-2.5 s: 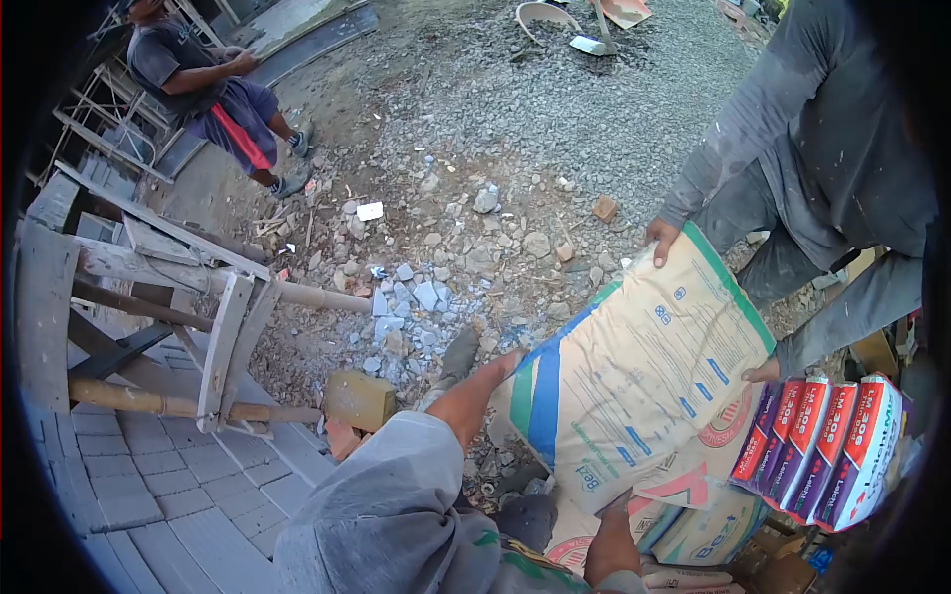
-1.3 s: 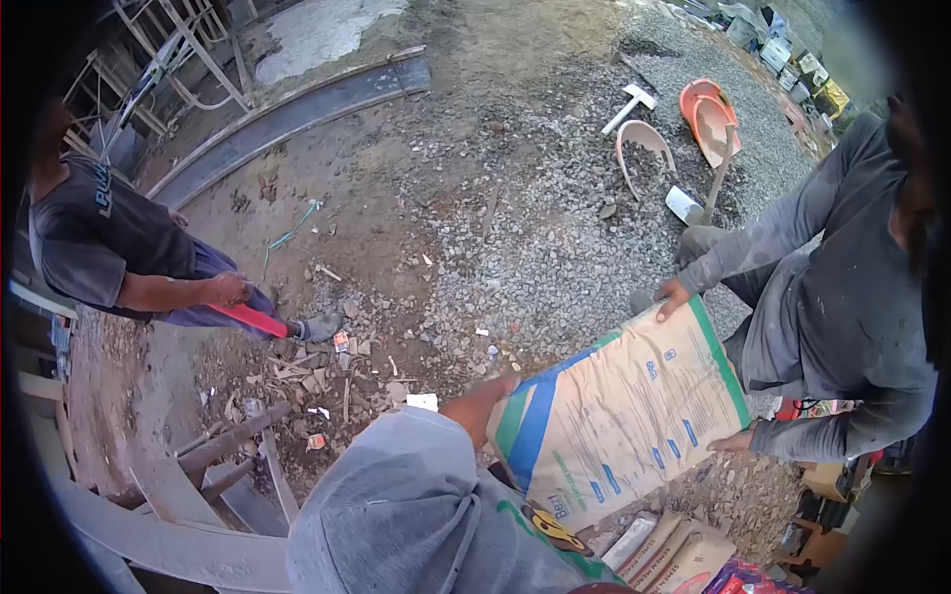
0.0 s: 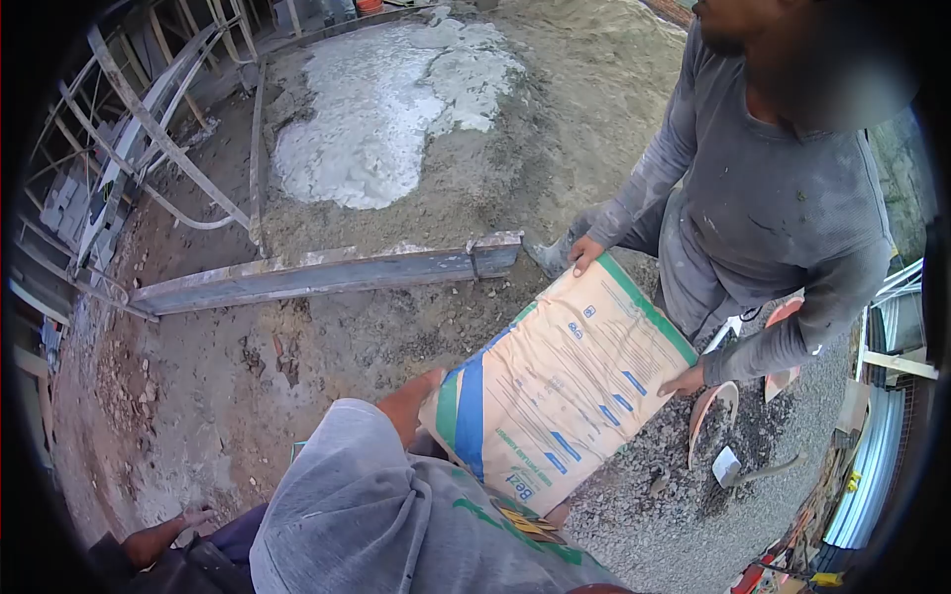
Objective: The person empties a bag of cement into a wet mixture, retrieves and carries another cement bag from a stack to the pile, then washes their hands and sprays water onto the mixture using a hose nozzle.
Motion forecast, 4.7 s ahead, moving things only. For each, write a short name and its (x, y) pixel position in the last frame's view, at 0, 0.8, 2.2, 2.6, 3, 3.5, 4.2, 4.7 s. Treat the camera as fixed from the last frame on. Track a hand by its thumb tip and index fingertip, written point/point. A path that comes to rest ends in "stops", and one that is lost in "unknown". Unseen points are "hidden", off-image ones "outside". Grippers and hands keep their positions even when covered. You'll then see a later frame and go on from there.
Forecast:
tan paper cement bag with blue and green stripes: (559, 386) (506, 162) (479, 157) stops
left hand: (455, 365)/(466, 380) (427, 136)/(440, 150) (470, 216)/(459, 227) (535, 236)/(524, 239) (560, 265)/(549, 266) (672, 202)/(662, 209) (623, 312)/(616, 323) (645, 297)/(635, 310)
right hand: (619, 488)/(599, 475) (534, 196)/(515, 196) (602, 271)/(602, 282) (638, 393)/(634, 392) (647, 373)/(646, 371) (725, 299)/(722, 305) (726, 253)/(725, 257) (722, 260)/(721, 265)

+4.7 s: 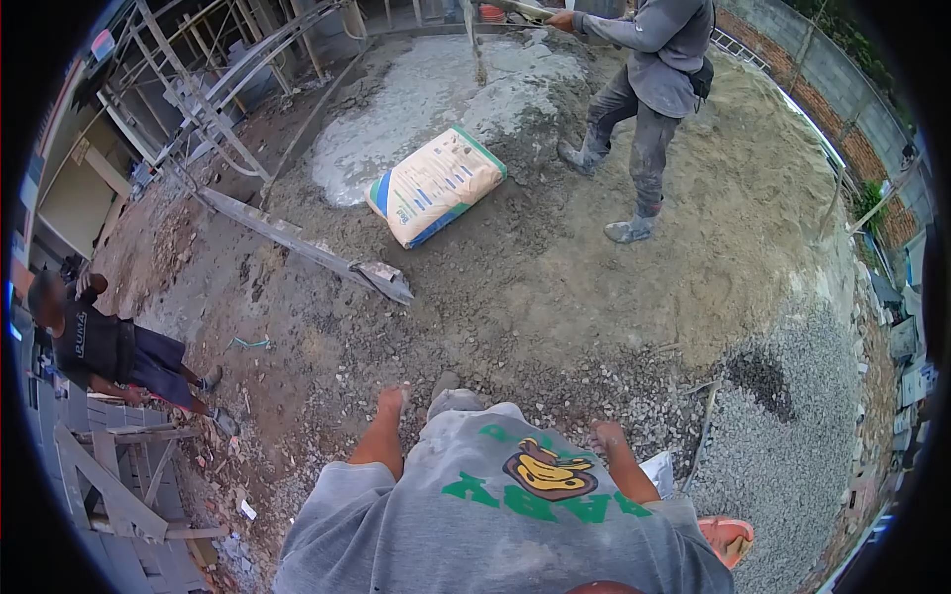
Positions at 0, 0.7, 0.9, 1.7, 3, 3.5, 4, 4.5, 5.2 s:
left hand: (409, 386)/(401, 392) (411, 385)/(409, 393) (414, 387)/(408, 393) (412, 382)/(409, 389) (411, 376)/(405, 382) (414, 379)/(403, 384) (407, 377)/(400, 384) (396, 373)/(390, 380) (362, 338)/(360, 349)
right hand: (593, 422)/(589, 428) (591, 417)/(589, 424) (592, 412)/(590, 419) (590, 417)/(587, 428) (590, 416)/(588, 427) (585, 419)/(583, 426) (586, 418)/(585, 427) (584, 413)/(584, 422) (526, 322)/(527, 329)

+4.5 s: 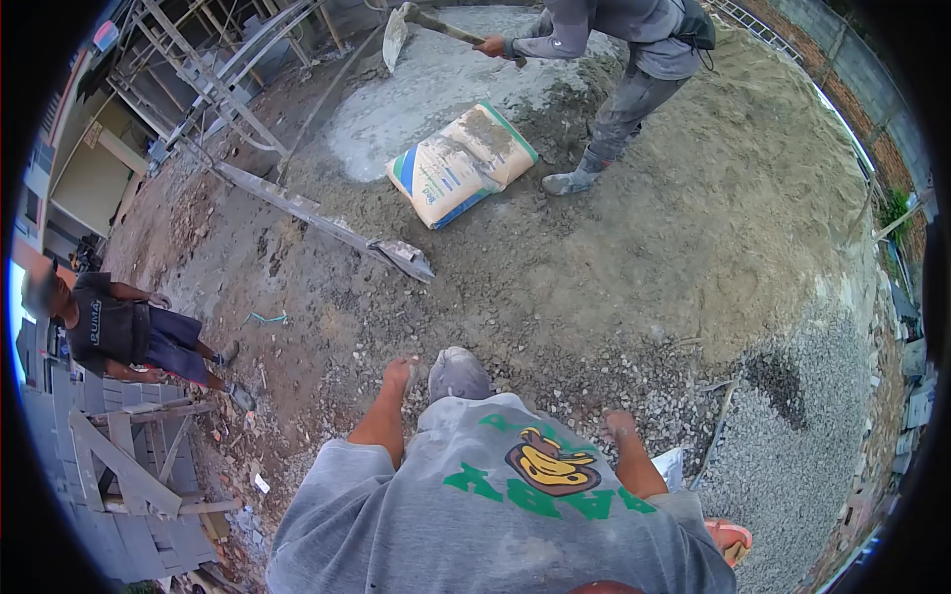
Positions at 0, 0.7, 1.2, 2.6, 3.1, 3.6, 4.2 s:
tan paper cement bag with blue and green stripes: (456, 168) (456, 168) (456, 168) (456, 168) (456, 168) (439, 178) (433, 172)
left hand: (414, 359)/(407, 365) (380, 321)/(377, 332) (343, 277)/(345, 286) (350, 179)/(343, 194) (406, 119)/(394, 129) (412, 150)/(407, 167) (413, 151)/(413, 171)
right hand: (602, 411)/(601, 419) (550, 314)/(551, 321) (489, 270)/(498, 282) (490, 198)/(494, 212) (469, 174)/(471, 190) (477, 206)/(469, 207) (470, 172)/(464, 174)

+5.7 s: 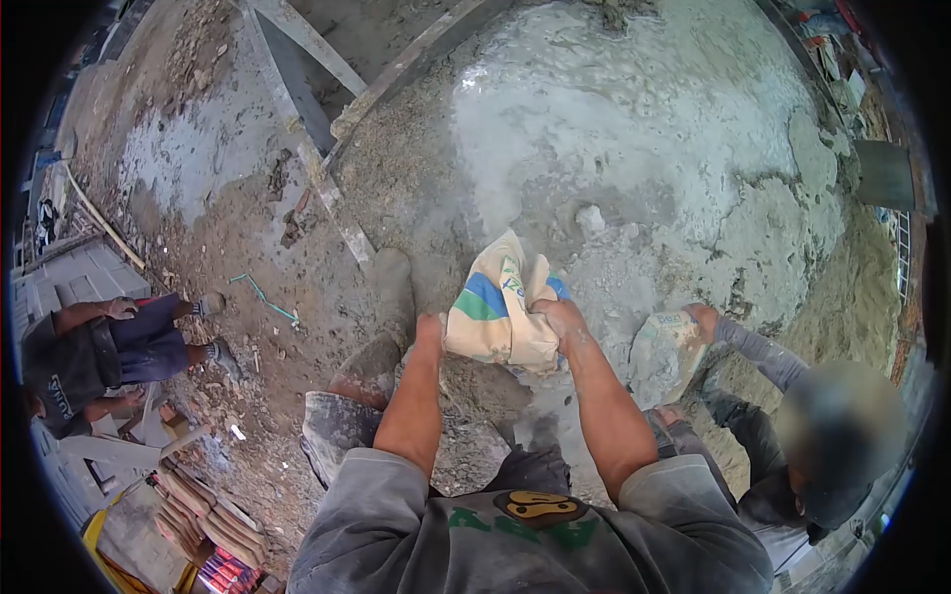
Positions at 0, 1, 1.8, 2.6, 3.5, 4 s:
tan paper cement bag with blue and green stripes: (505, 309) (506, 247) (600, 333) (654, 477) (597, 510) (636, 548)
left hand: (438, 310)/(438, 309) (379, 193)/(385, 194) (519, 282)/(508, 264) (624, 486)/(600, 443) (473, 557)/(470, 540) (614, 567)/(609, 550)
right hand: (534, 309)/(530, 302) (598, 250)/(602, 247) (645, 384)/(647, 370) (653, 472)/(694, 454) (624, 526)/(602, 516) (642, 543)/(621, 544)

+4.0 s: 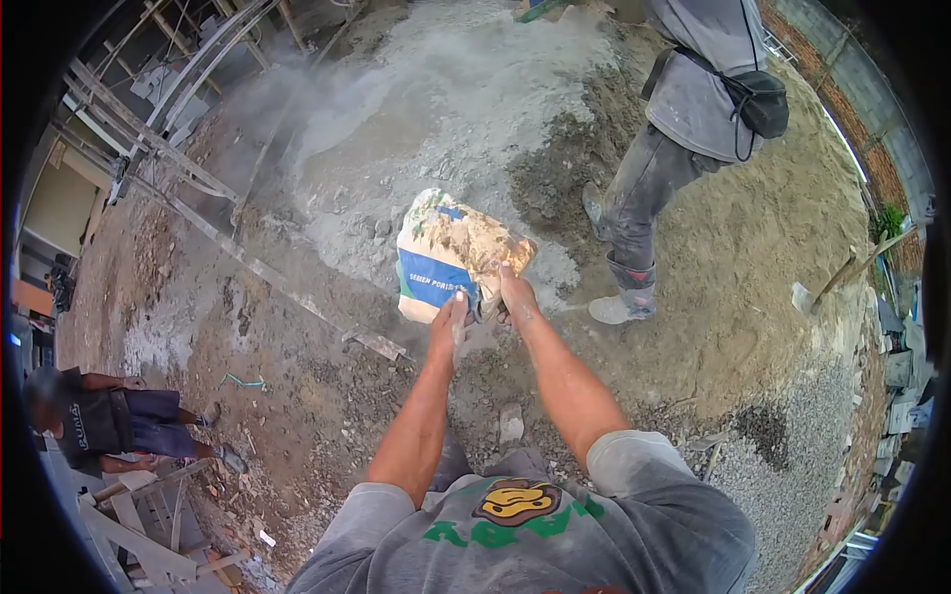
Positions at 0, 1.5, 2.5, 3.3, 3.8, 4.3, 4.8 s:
tan paper cement bag with blue and green stripes: (461, 258) (643, 438) (792, 322) (829, 196) (837, 180) (831, 171) (802, 96)
left hand: (456, 297)/(466, 307) (382, 315)/(384, 323) (633, 223)/(622, 227) (796, 179)/(789, 182) (799, 140)/(794, 144) (774, 91)/(772, 95) (744, 51)/(742, 54)
right hand: (496, 270)/(488, 300) (633, 464)/(622, 458) (789, 357)/(779, 346) (837, 219)/(831, 213) (844, 197)/(838, 192) (832, 175)/(828, 172) (810, 104)/(806, 103)

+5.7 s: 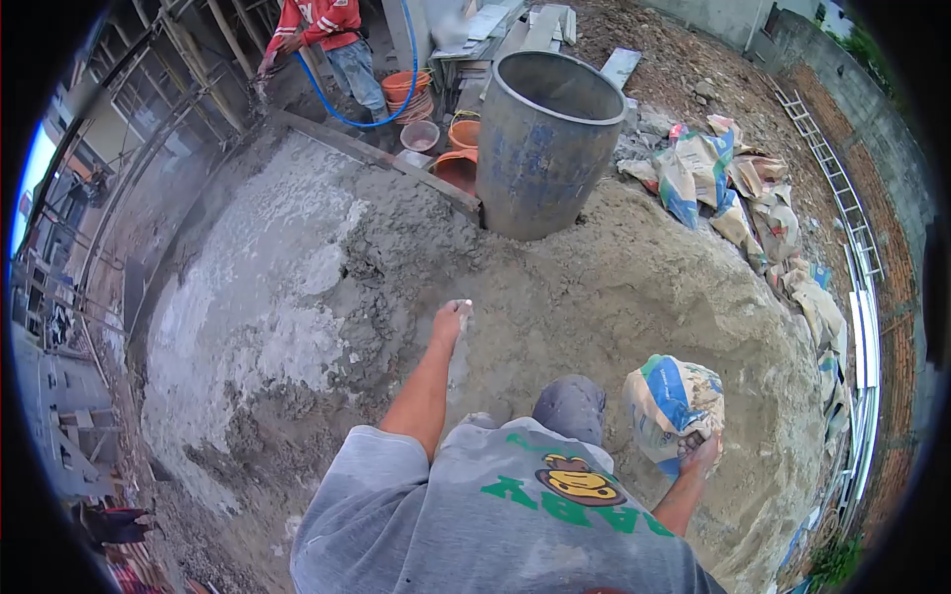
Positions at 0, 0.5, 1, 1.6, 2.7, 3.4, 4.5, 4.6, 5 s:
left hand: (466, 306)/(466, 310) (425, 365)/(425, 377) (462, 380)/(458, 390) (417, 400)/(416, 401) (387, 296)/(392, 302) (393, 153)/(396, 163) (369, 105)/(368, 116) (372, 105)/(367, 113) (376, 108)/(367, 120)
right hand: (719, 426)/(699, 429) (772, 160)/(772, 166) (587, 237)/(590, 243) (510, 179)/(513, 187) (436, 95)/(437, 102) (421, 124)/(425, 133) (357, 125)/(358, 131) stops

